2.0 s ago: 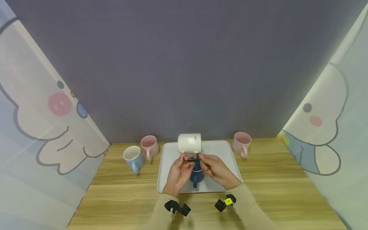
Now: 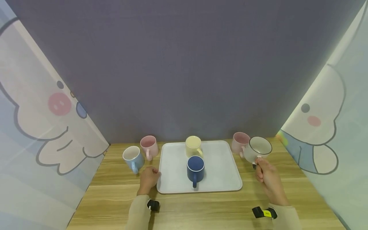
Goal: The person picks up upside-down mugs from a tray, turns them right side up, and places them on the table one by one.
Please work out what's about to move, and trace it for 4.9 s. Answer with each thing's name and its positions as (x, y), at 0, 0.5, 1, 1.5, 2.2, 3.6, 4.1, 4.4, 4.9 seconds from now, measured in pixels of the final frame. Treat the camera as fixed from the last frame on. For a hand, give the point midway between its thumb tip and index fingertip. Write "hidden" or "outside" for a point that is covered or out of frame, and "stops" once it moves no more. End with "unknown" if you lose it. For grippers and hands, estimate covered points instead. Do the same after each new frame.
yellow mug: (194, 146) (194, 146) (194, 146) (194, 146) (194, 146) (197, 147) (199, 141) (200, 136) (199, 135)
right hand: (260, 164) (260, 163) (258, 163) (262, 160) (210, 154) (204, 155) (207, 149) (209, 144) (208, 144)

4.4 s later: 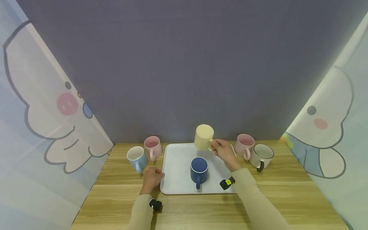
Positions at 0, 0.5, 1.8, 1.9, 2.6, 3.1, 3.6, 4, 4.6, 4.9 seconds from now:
yellow mug: (204, 137) (203, 136) (204, 134) (203, 134) (198, 136) (196, 138) (196, 137) (187, 140) (159, 150) (155, 158)
left hand: (160, 178) (160, 178) (160, 175) (162, 171) (193, 150) (191, 152) (192, 151) (182, 152) (153, 163) (149, 170)
right hand: (212, 146) (212, 145) (214, 144) (213, 144) (209, 147) (206, 150) (203, 152) (216, 155) (240, 168) (242, 170)

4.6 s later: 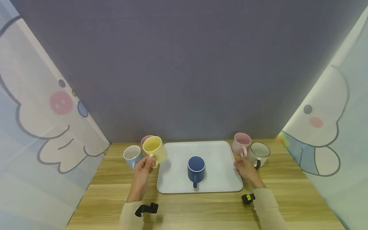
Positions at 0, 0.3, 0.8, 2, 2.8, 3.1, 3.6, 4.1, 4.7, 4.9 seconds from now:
yellow mug: (155, 149) (151, 157) (147, 163) stops
left hand: (150, 162) (146, 170) (141, 174) (140, 176) (152, 165) (178, 172) (195, 183) (199, 183) (196, 180) (195, 178)

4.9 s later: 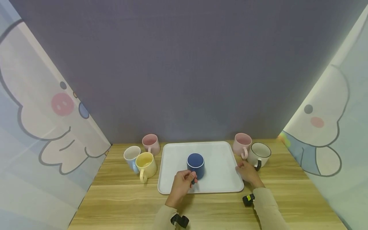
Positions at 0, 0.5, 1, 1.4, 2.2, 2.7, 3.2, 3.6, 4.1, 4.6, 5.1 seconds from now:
dark blue mug: (195, 166) (195, 161) (194, 153) (194, 148) (194, 145) (194, 144) (190, 145) (190, 145) (195, 147) (199, 149) (201, 148)
left hand: (196, 179) (195, 172) (194, 164) (193, 159) (190, 155) (187, 156) (183, 157) (183, 157) (188, 159) (192, 163) (200, 166)
right hand: (240, 170) (240, 170) (240, 170) (240, 170) (240, 170) (240, 170) (240, 170) (240, 170) (218, 167) (209, 163) (212, 163)

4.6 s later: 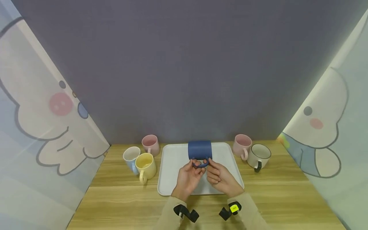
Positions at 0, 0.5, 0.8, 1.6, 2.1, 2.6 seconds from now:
dark blue mug: (200, 150) (202, 149) (217, 152) (251, 171) (256, 174) (254, 174)
left hand: (193, 164) (201, 167) (184, 168) (161, 182) (156, 185) (156, 185)
right hand: (210, 164) (213, 164) (227, 171) (262, 188) (266, 191) (263, 190)

